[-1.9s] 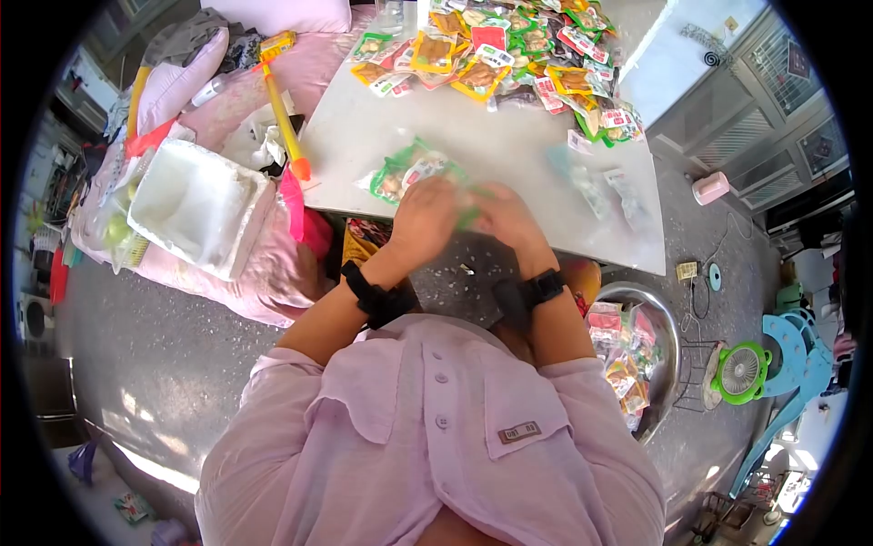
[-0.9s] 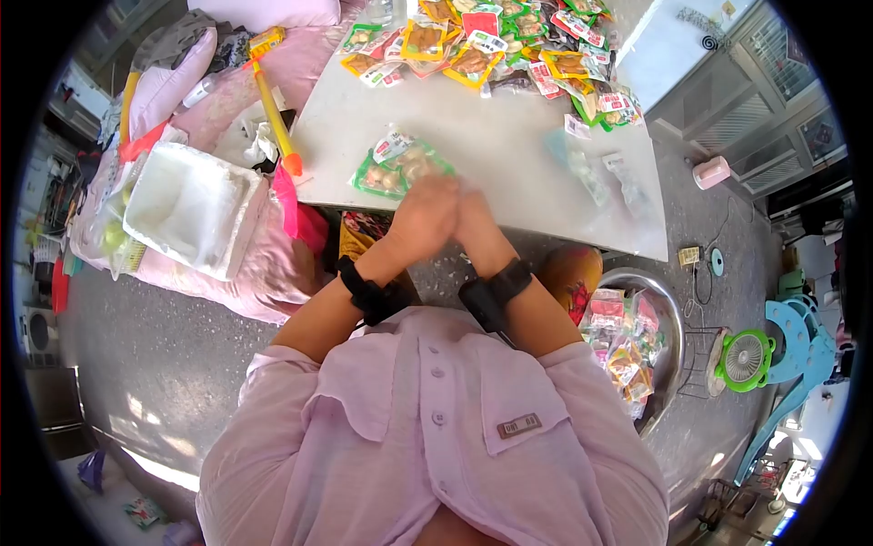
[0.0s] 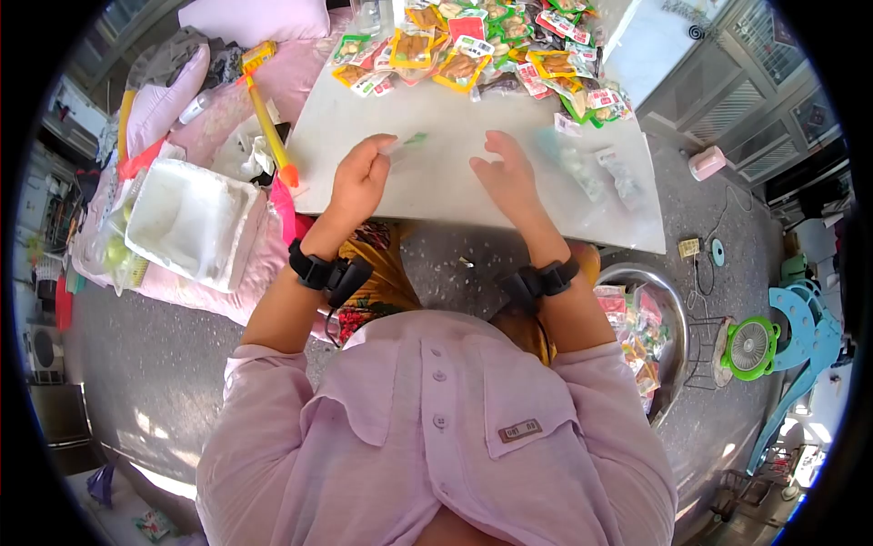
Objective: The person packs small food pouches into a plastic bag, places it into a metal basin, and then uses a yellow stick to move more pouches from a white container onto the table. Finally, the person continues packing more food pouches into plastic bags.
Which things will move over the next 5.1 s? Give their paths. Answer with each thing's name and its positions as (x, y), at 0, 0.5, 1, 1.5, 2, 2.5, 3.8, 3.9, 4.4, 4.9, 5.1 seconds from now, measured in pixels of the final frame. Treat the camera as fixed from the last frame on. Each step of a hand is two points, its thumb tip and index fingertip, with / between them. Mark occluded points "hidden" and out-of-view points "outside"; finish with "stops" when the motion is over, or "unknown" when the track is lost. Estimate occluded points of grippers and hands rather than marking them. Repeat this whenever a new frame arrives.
clear plastic bag with green pouches: (406, 145) (434, 198) (468, 203) (476, 215) (476, 272) (650, 304) (620, 320) (617, 312) hidden hidden hidden
left hand: (383, 156)/(391, 142) (402, 148)/(415, 141) (436, 192)/(442, 187) (439, 210)/(438, 212) (442, 242)/(453, 236) (433, 256)/(438, 258) (416, 264)/(417, 266) (415, 257)/(416, 260) (299, 189)/(300, 184) (288, 161)/(272, 152) (285, 153)/(269, 144)
right hand: (473, 163)/(490, 137) (476, 179)/(478, 174) (501, 174)/(501, 174) (508, 218)/(506, 204) (518, 269)/(521, 265) (666, 312)/(662, 310) (634, 303)/(636, 298) (639, 289)/(638, 285) (581, 255)/(583, 249) (560, 254)/(563, 249) (561, 256)/(565, 251)

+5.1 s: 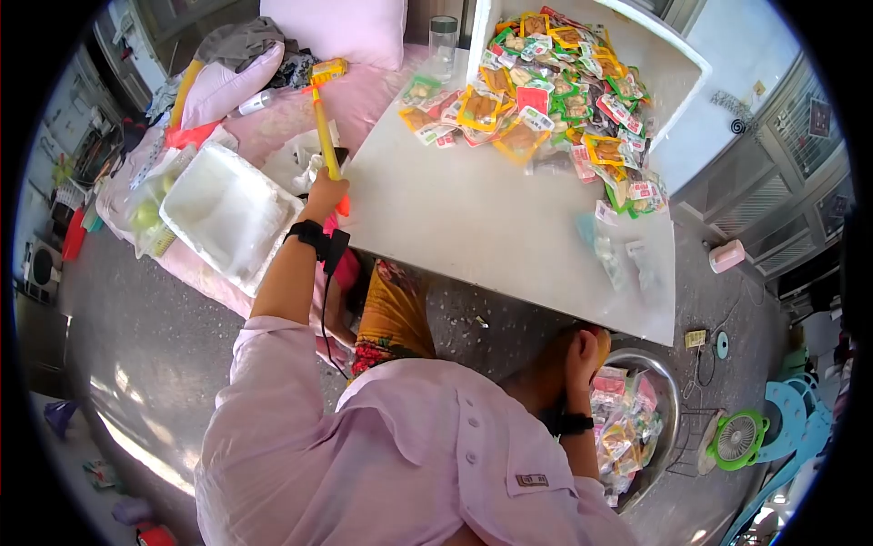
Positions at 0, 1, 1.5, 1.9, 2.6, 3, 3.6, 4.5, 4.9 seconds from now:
yellow stick with orange ends: (326, 145) (448, 186) (486, 214) (496, 228) (532, 216) (533, 234) (535, 243) (562, 239) (585, 204)
large red and white meat pouch: hidden hidden hidden hidden hidden (481, 141) (475, 175) (475, 187) (475, 187)
yellow food pouch with white label: (522, 136) (522, 136) (522, 136) (522, 136) (522, 136) (536, 171) (536, 196) (546, 204) (546, 204)
yellow food pouch with white label: (421, 124) (421, 124) (414, 129) (419, 174) stops
small green food pouch: (420, 90) (420, 90) (416, 112) (410, 144) stops
pile of colorful food pouches: (559, 93) (559, 93) (559, 93) (559, 93) (561, 95) (562, 99) (556, 103) (548, 115) (548, 119)
left hand: (342, 181)/(327, 167) (467, 292)/(458, 253) (404, 204)/(401, 187) (401, 204)/(400, 194) stops
right hand: (577, 337)/(582, 332) (463, 248)/(470, 232) (518, 301)/(521, 276) (533, 344)/(540, 315) (568, 307)/(575, 282) (576, 367)/(583, 338) (568, 362)/(573, 339) (574, 337)/(584, 316) (588, 308)/(597, 291)

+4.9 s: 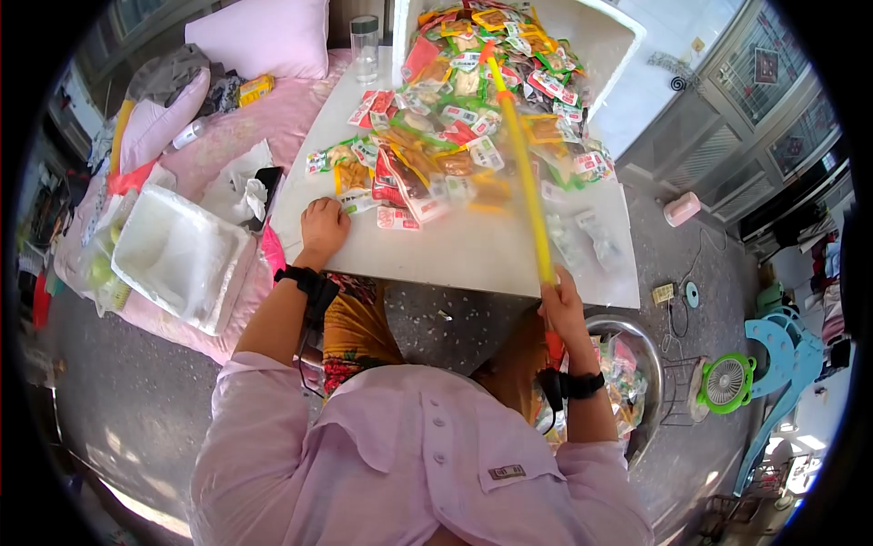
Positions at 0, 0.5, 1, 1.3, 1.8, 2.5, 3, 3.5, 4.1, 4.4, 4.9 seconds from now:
yellow stick with orange ends: (527, 184) (514, 222) (531, 161) (534, 221) (539, 193) (541, 243) (586, 158) (568, 245) (588, 181) (581, 225) (629, 232)
pile of colorful food pouches: (480, 104) (478, 102) (478, 99) (475, 107) (483, 108) (487, 105) (483, 106) (489, 107) (489, 107) (496, 109) (502, 113)
right hand: (545, 288)/(552, 269) (534, 317)/(540, 297) (541, 234)/(547, 217) (550, 312)/(557, 292) (554, 287)/(560, 267) (566, 343)/(569, 320) (589, 221)/(592, 211) (568, 337)/(575, 317) (587, 245)/(590, 232) (579, 304)/(584, 289) (625, 283)/(627, 275)

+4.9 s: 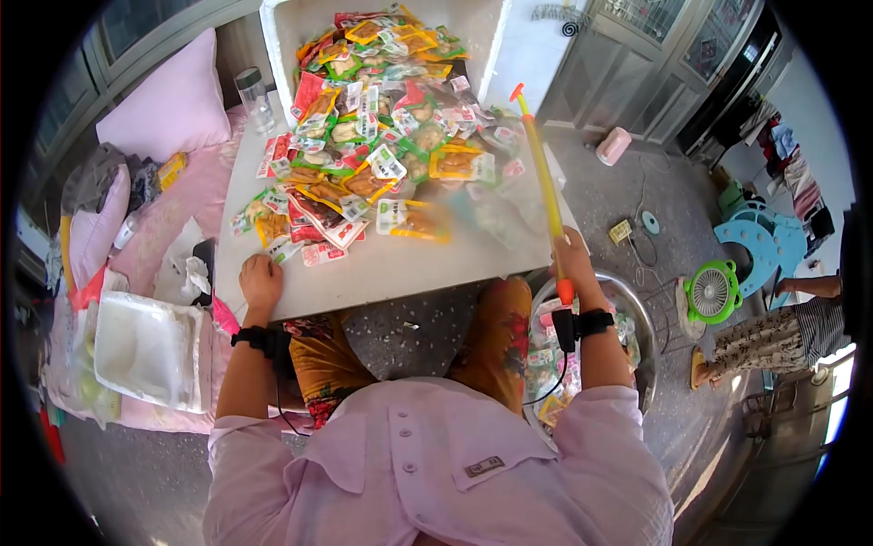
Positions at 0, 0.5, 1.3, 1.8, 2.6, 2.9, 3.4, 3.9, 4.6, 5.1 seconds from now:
yellow stick with orange ends: (547, 187) (536, 225) (511, 257) (531, 217) (489, 251) (491, 214) (490, 231) (471, 212) (297, 265) (220, 221)
pile of colorful food pouches: (382, 120) (382, 121) (381, 129) (380, 124) (381, 124) (379, 125) (394, 125) (381, 135) (370, 148) (370, 148)
right hand: (559, 237)/(560, 229) (544, 305)/(548, 290) (521, 351)/(529, 327) (535, 285)/(540, 269) (510, 340)/(513, 315) (511, 290)/(514, 269) (501, 307)/(505, 283) (487, 303)/(492, 280) (370, 326)/(366, 303) (411, 305)/(407, 293)

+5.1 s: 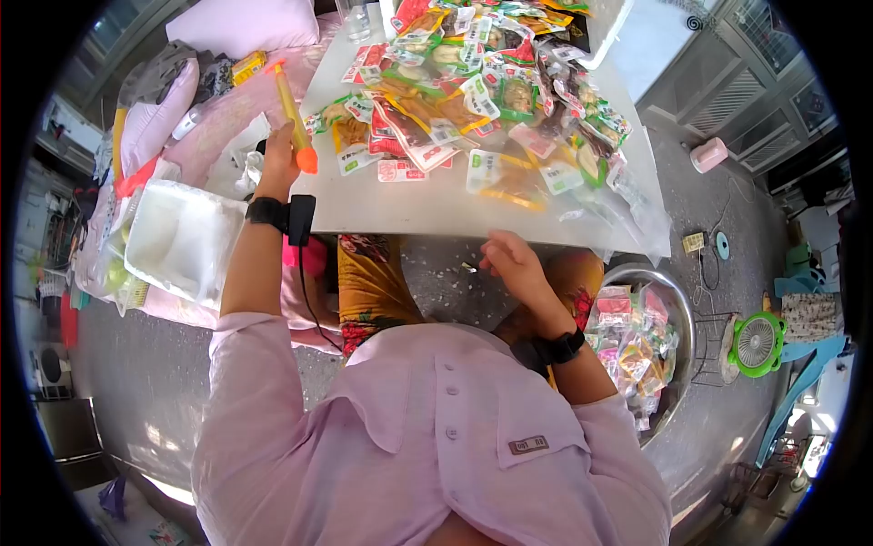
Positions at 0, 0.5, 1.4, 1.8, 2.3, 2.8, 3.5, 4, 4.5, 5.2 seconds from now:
large red and white meat pouch: (416, 135) (416, 135) (416, 135) (416, 135) (416, 135) (405, 120) (523, 124) (715, 307) (663, 359) hidden
left hand: (290, 127)/(295, 130) (308, 139)/(299, 128) (228, 243)/(212, 232) (221, 247)/(213, 244) (260, 217)/(252, 206) (344, 245)/(339, 232) (383, 241)/(380, 229) stops
right hand: (488, 251)/(486, 237) (492, 258)/(489, 245) (495, 211)/(498, 195) (496, 214)/(498, 202) (489, 208)/(488, 196) (436, 146)/(434, 139) (595, 136)/(584, 128) (736, 339)/(736, 330) (668, 380)/(673, 377) (676, 231)/(677, 227)

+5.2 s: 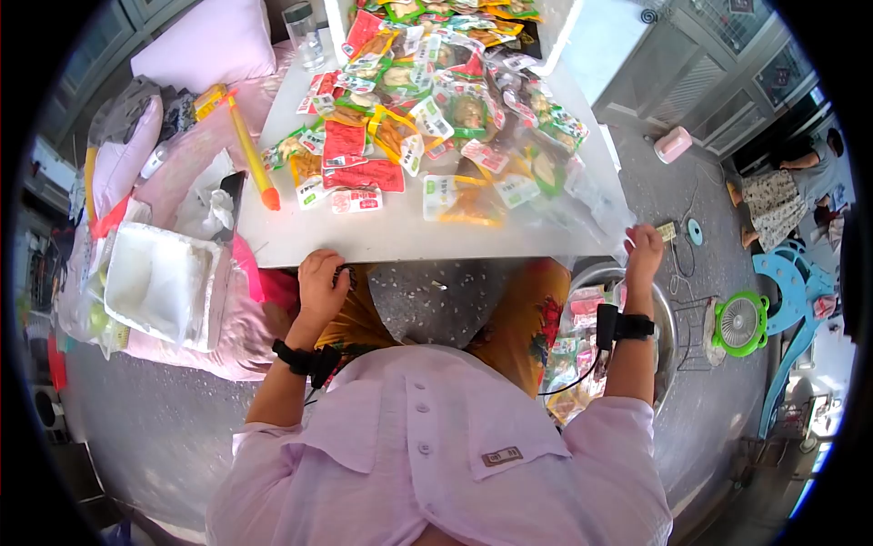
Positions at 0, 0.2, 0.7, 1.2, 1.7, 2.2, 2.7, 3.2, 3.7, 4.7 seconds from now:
clear plastic zip bag: hidden hidden (169, 286) (171, 298) (174, 287) (358, 257) (349, 255) (318, 209) (317, 242) (339, 253)
yellow food pouch with white label: (462, 201) (462, 201) (462, 201) (462, 201) (462, 201) (462, 201) (462, 201) (462, 201) (459, 189) (431, 224)
left hand: (342, 273)/(340, 262) (308, 264)/(303, 253) (190, 292)/(184, 289) (199, 312)/(181, 299) (181, 304)/(175, 316) (374, 232)/(366, 241) (386, 256)/(384, 258) (334, 231)/(329, 233) (366, 247)/(364, 237) (393, 250)/(391, 241)
right hand: (639, 229)/(640, 225) (545, 204)/(544, 197) (458, 237)/(455, 232) (450, 246)/(446, 241) (436, 255)/(434, 250) (370, 278)/(372, 258) (392, 246)/(384, 253) (385, 236)/(387, 219) (453, 207)/(456, 200) (438, 246)/(435, 234)

